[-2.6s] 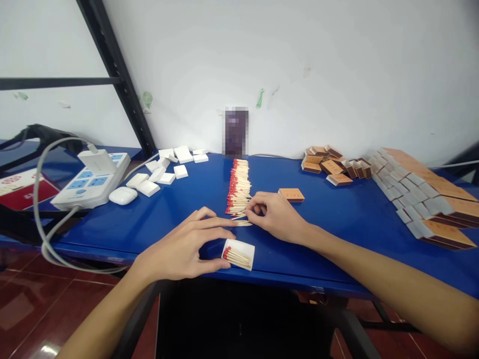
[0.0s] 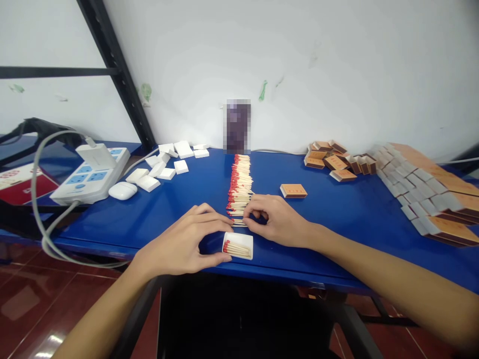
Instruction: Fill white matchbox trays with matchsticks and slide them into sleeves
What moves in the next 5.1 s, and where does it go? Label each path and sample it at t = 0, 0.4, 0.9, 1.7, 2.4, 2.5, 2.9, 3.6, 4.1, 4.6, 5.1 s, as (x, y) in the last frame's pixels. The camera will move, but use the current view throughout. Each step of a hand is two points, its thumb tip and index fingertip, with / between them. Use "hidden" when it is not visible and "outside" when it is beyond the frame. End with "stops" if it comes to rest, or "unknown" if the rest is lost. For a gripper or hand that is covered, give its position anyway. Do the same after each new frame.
small bunch of red-tipped matchsticks: (239, 223) (240, 222) (240, 222) (240, 221) (240, 221) (239, 221) (240, 220) (240, 221) (239, 219) (235, 240) (235, 241)
left hand: (231, 259)/(234, 235) (230, 256)/(232, 236) (229, 256)/(232, 237) (229, 257)/(232, 236) (229, 256)/(232, 236) (229, 258)/(232, 237) (229, 261)/(231, 239) (231, 260)/(228, 241) (233, 254)/(230, 237) (233, 257)/(224, 240) (234, 254)/(223, 242)
right hand: (248, 219)/(249, 224) (248, 215)/(246, 219) (248, 213)/(247, 217) (248, 211)/(244, 215) (248, 212)/(245, 219) (248, 212)/(245, 218) (243, 228)/(243, 220) (243, 222)/(245, 224) (242, 220)/(244, 224) (240, 236)/(240, 240) (240, 236)/(240, 241)

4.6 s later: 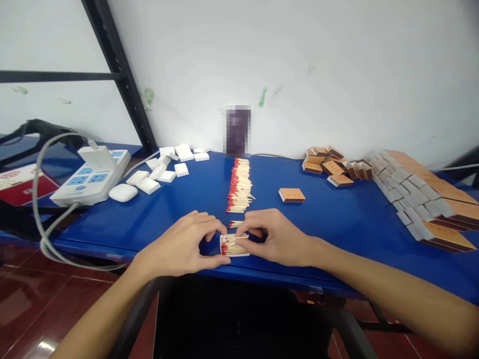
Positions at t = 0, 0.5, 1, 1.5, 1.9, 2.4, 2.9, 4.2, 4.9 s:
few red-tipped matchsticks: (237, 224) (237, 224) (237, 224) (237, 224) (236, 224) (239, 224) (235, 242) hidden hidden
left hand: (232, 260)/(223, 243) (233, 257)/(222, 245) (230, 263)/(226, 243) (231, 263)/(227, 243) (231, 267)/(227, 243) (231, 271)/(235, 233) (231, 263)/(222, 245) stops
right hand: (239, 239)/(239, 243) (239, 239)/(239, 245) (239, 243)/(238, 244) (245, 241)/(242, 241) (243, 229)/(241, 232) (245, 222)/(247, 225) (239, 237)/(240, 239) (243, 261)/(240, 263) (243, 249)/(237, 255)

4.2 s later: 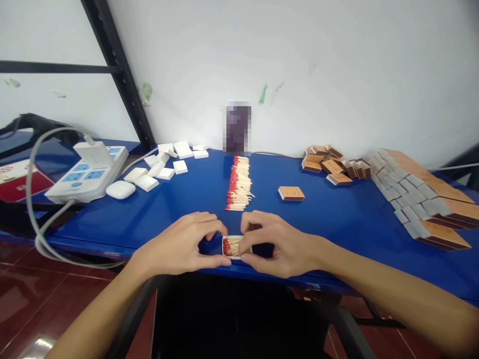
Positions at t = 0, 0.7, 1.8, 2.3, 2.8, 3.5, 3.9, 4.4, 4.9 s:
left hand: (232, 261)/(222, 245) (231, 262)/(221, 245) (232, 260)/(222, 243) (230, 255)/(234, 219) (229, 258)/(232, 208) stops
right hand: (243, 259)/(239, 261) (243, 247)/(237, 253) (246, 232)/(245, 240) (244, 213)/(240, 213) (243, 214)/(239, 214) (245, 214)/(239, 214) (245, 213)/(237, 209) (244, 215)/(238, 210) (246, 211)/(240, 212)

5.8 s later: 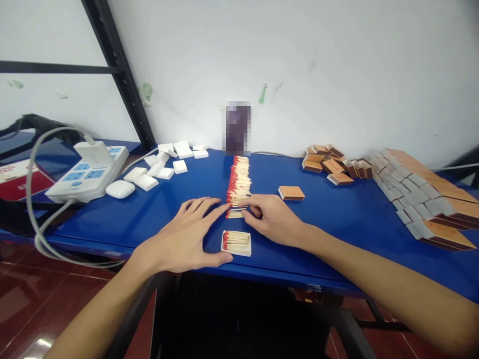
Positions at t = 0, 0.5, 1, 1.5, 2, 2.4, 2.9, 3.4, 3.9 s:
left hand: (231, 257)/(231, 205) (231, 257)/(231, 206) (232, 258)/(232, 210) (232, 258)/(232, 210) (232, 257)/(232, 210) (233, 257)/(232, 208) (232, 258)/(234, 210) (231, 257)/(236, 211) (231, 260)/(237, 221)

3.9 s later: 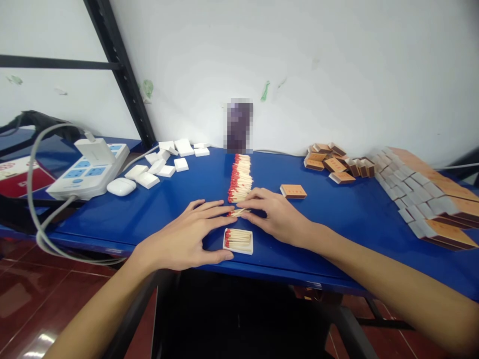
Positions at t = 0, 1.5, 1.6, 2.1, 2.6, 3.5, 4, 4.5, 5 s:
small bunch of red-tipped matchsticks: (238, 212) (242, 210) (241, 218) (237, 239) (236, 240) (237, 238) (238, 239) hidden hidden
left hand: (233, 258)/(239, 219) (231, 257)/(236, 224) (231, 257)/(232, 227) (229, 251)/(237, 230) (229, 252)/(229, 242) (229, 252)/(231, 244) (228, 251)/(233, 243) (230, 250)/(235, 238) (229, 250)/(233, 239)
right hand: (243, 213)/(235, 210) (252, 211)/(247, 215) (251, 219)/(247, 223) (244, 243)/(238, 249) (245, 241)/(237, 248) (251, 241)/(244, 241) (246, 243)/(250, 243) (250, 238)/(248, 241) (249, 243)/(250, 246)

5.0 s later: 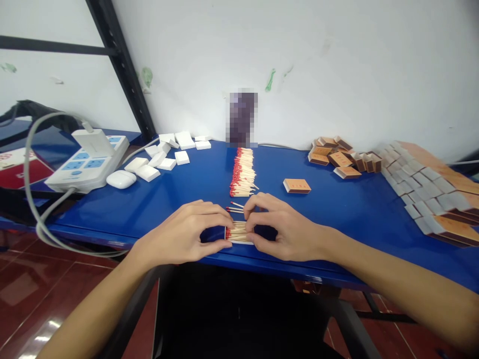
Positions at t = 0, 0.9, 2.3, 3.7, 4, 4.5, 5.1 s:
few red-tipped matchsticks: (237, 207) (237, 207) (238, 227) (239, 227) hidden hidden hidden
few red-tipped matchsticks: hidden hidden hidden hidden hidden (239, 195) (238, 205)
left hand: (231, 244)/(235, 232) (231, 243)/(235, 233) (229, 241)/(225, 226) (229, 241)/(233, 237) (232, 243)/(236, 232) (232, 239)/(238, 226) (231, 242)/(236, 231)
right hand: (251, 237)/(253, 240) (250, 223)/(249, 229) (248, 229)/(250, 233) (245, 228)/(247, 235) (245, 224)/(244, 228) (250, 198)/(245, 197) (250, 204)/(250, 208)

